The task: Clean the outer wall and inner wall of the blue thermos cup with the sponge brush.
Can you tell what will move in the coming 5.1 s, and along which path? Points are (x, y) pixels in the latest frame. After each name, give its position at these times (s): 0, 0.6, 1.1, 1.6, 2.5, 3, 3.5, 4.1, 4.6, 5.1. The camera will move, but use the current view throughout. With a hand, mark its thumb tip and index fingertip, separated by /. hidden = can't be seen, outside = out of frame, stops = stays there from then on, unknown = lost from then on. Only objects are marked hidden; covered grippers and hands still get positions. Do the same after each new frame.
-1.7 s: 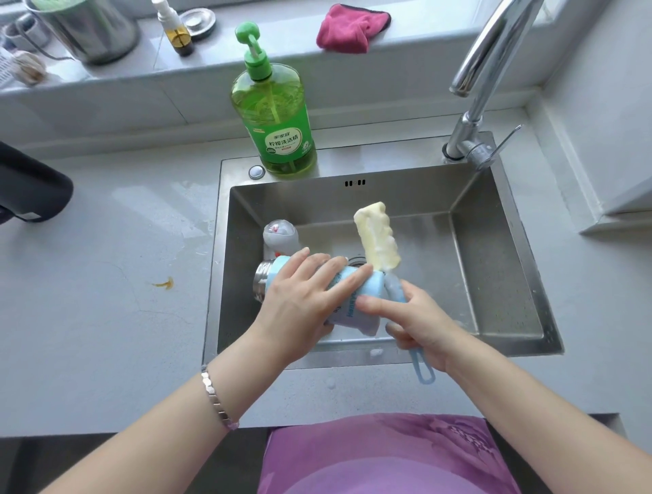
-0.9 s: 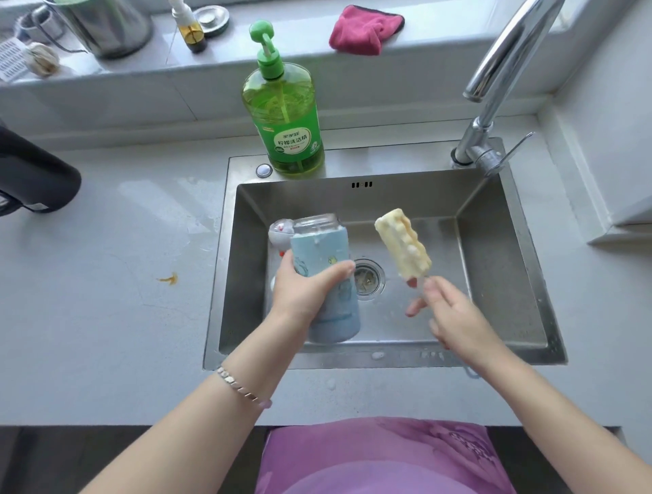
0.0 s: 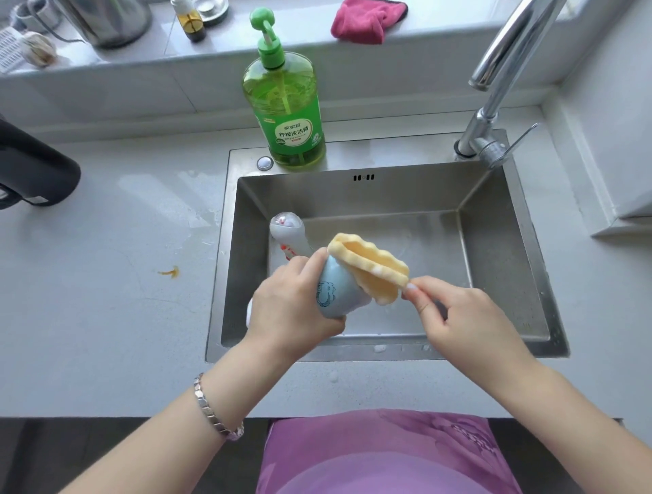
light blue thermos cup: (318, 291) (312, 290) (313, 291) (301, 286) (312, 311) (306, 317) (300, 310) (310, 323) (317, 319) (330, 320)
yellow sponge brush with blue handle: (407, 287) (420, 292) (423, 297) (415, 306) (413, 324) (397, 300) (389, 325) (377, 315) (362, 312) (372, 313)
left hand: (337, 313)/(332, 248) (325, 312)/(323, 254) (327, 312)/(324, 254) (329, 310)/(309, 246) (318, 334)/(337, 276) (313, 349)/(324, 283) (306, 338)/(320, 275) (317, 351)/(326, 291) (339, 341)/(330, 284) (355, 335)/(342, 283)
right hand: (407, 291)/(403, 306) (418, 286)/(420, 314) (421, 292)/(421, 318) (414, 299)/(418, 327) (399, 311)/(415, 322) (387, 286)/(402, 298) (374, 314)/(393, 330) (415, 342)/(375, 290) (383, 276)/(372, 295) (390, 266)/(368, 299)

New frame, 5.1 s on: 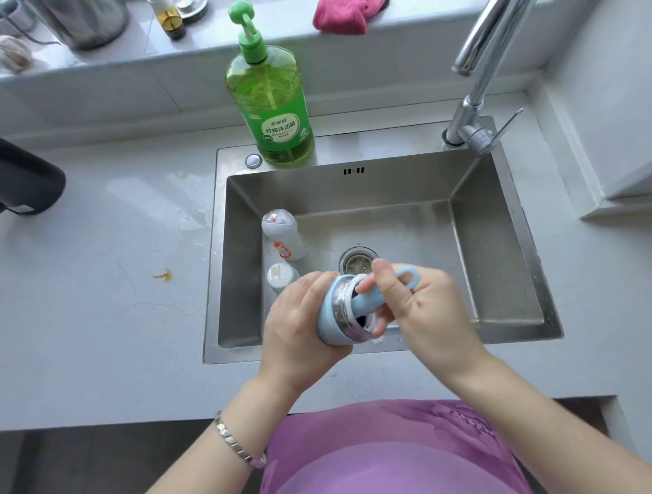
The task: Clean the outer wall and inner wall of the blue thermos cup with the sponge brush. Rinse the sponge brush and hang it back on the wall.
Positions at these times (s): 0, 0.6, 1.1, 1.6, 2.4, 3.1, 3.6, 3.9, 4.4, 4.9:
light blue thermos cup: (325, 314) (322, 316) (319, 312) (324, 326) (311, 318) (310, 307) (302, 303) (289, 302) (346, 277) (349, 200)
yellow sponge brush with blue handle: (365, 304) (364, 312) (367, 301) (370, 294) (350, 311) (352, 297) (354, 290) (380, 279) (413, 276) (505, 166)
left hand: (351, 328)/(335, 276) (355, 335)/(338, 277) (351, 326)/(332, 272) (354, 341)/(333, 285) (347, 337)/(327, 279) (335, 331)/(327, 266) (321, 328)/(319, 266) (304, 330)/(305, 268) (349, 309)/(369, 247) (363, 218)/(364, 164)
right hand: (381, 255)/(361, 290) (379, 263)/(373, 296) (409, 245)/(393, 277) (449, 218)/(425, 258) (420, 250)/(395, 284) (366, 257)/(356, 286) (418, 239)/(404, 262) (455, 226)/(443, 248) (444, 280)/(436, 280) (516, 170)/(535, 182)

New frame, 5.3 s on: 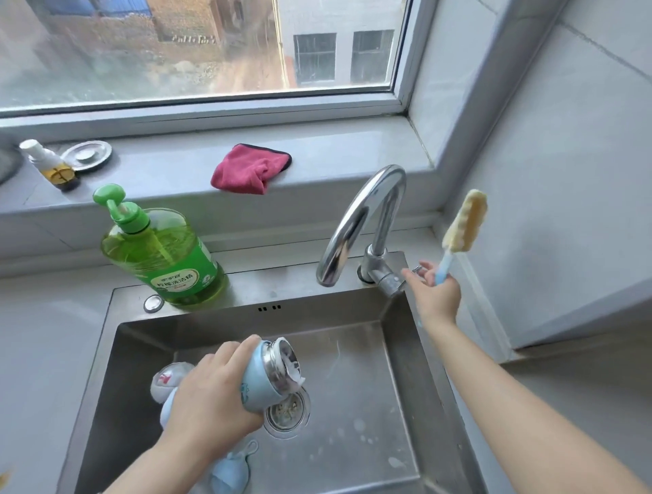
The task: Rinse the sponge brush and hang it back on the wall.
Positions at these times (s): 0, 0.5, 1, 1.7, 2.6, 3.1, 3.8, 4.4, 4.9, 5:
light blue thermos cup: (244, 383) (255, 378) (243, 386) (174, 492) outside outside outside stops
yellow sponge brush with blue handle: (447, 257) (456, 252) (462, 265) (334, 385) (323, 394) (326, 399) (321, 397) (320, 405) (333, 400) (330, 402)
left hand: (261, 403)/(271, 339) (270, 412)/(282, 343) (263, 417)/(269, 347) outside/(196, 443) outside/(181, 455) outside/(186, 448) outside/(181, 443) outside/(174, 447) outside/(178, 439) outside/(176, 439)
right hand: (406, 270)/(427, 280) (417, 263)/(442, 279) (427, 274)/(447, 295) (318, 385)/(314, 381) (282, 361)/(275, 347) (293, 312)/(263, 360) (299, 315)/(277, 351) (269, 339)/(275, 348) (274, 326)/(270, 359) (270, 328)/(280, 364)

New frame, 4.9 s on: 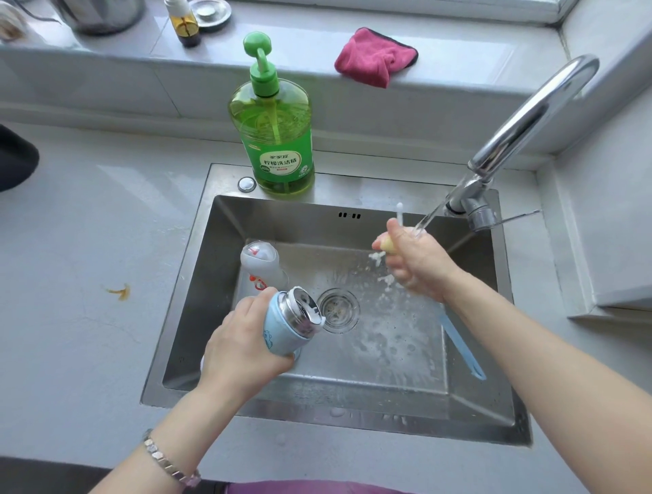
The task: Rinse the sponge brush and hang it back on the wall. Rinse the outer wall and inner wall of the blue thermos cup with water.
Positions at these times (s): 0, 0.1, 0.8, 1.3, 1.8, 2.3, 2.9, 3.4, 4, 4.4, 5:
light blue thermos cup: (269, 329) (268, 330) (268, 331) (268, 335) (268, 335) (268, 337) (290, 289) outside hidden hidden hidden
yellow sponge brush with blue handle: (430, 293) (428, 294) (407, 291) (405, 297) (416, 294) (442, 312) (485, 335) hidden hidden hidden hidden
left hand: (292, 352)/(283, 291) (292, 351)/(282, 291) (293, 351)/(282, 293) (294, 356)/(281, 295) (292, 355)/(282, 298) (289, 358)/(282, 297) (306, 324)/(320, 249) outside unknown
right hand: (385, 217)/(374, 246) (379, 219)/(387, 251) (391, 244)/(380, 244) (409, 212)/(367, 230) (385, 215)/(359, 245) (399, 251)/(411, 283) (503, 313)/(494, 301) unknown

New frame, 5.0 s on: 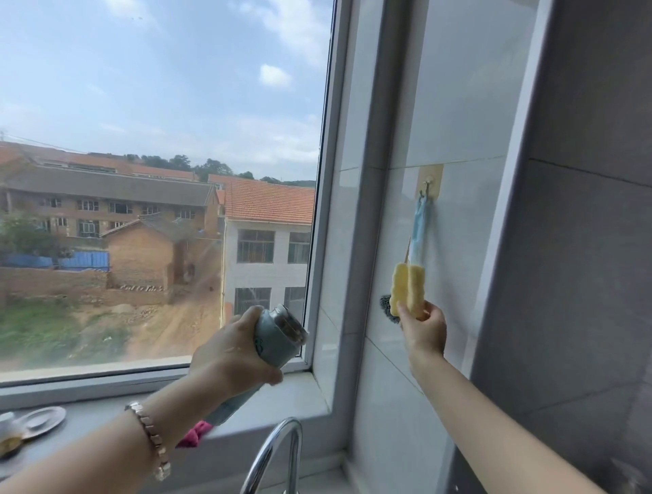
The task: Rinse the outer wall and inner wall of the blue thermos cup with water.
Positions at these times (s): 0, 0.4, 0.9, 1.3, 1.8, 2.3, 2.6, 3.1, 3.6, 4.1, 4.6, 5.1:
light blue thermos cup: (258, 362) outside outside outside outside outside outside outside outside outside outside outside
yellow sponge brush with blue handle: (415, 260) (398, 267) hidden hidden hidden hidden hidden hidden hidden hidden hidden hidden
left hand: (282, 374)/(272, 319) outside outside outside outside outside outside outside outside outside outside outside
right hand: (397, 303)/(411, 304) outside outside outside outside outside outside outside outside outside outside outside

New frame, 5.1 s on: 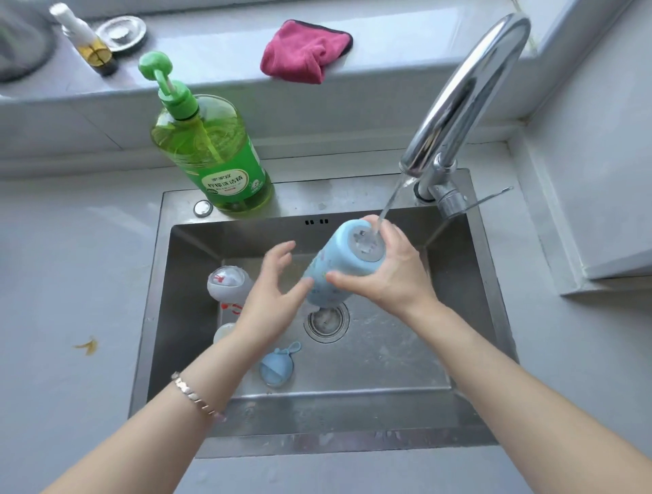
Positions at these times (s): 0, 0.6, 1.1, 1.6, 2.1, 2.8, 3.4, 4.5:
light blue thermos cup: (343, 263) (369, 252) (371, 270) (362, 287) (371, 287) (403, 316) (462, 348) (364, 289)
left hand: (316, 278)/(300, 243) (361, 252)/(346, 239) (386, 256)/(357, 220) (390, 295)/(355, 250) (319, 311)/(313, 288) (265, 357)/(266, 347) (270, 367)/(274, 357) (386, 315)/(374, 259)
right hand: (323, 275)/(351, 225) (388, 219)/(385, 226) (353, 314)/(369, 236) (337, 319)/(361, 267) (344, 307)/(363, 259) (373, 331)/(385, 286) (430, 361)/(438, 323) (341, 312)/(366, 260)

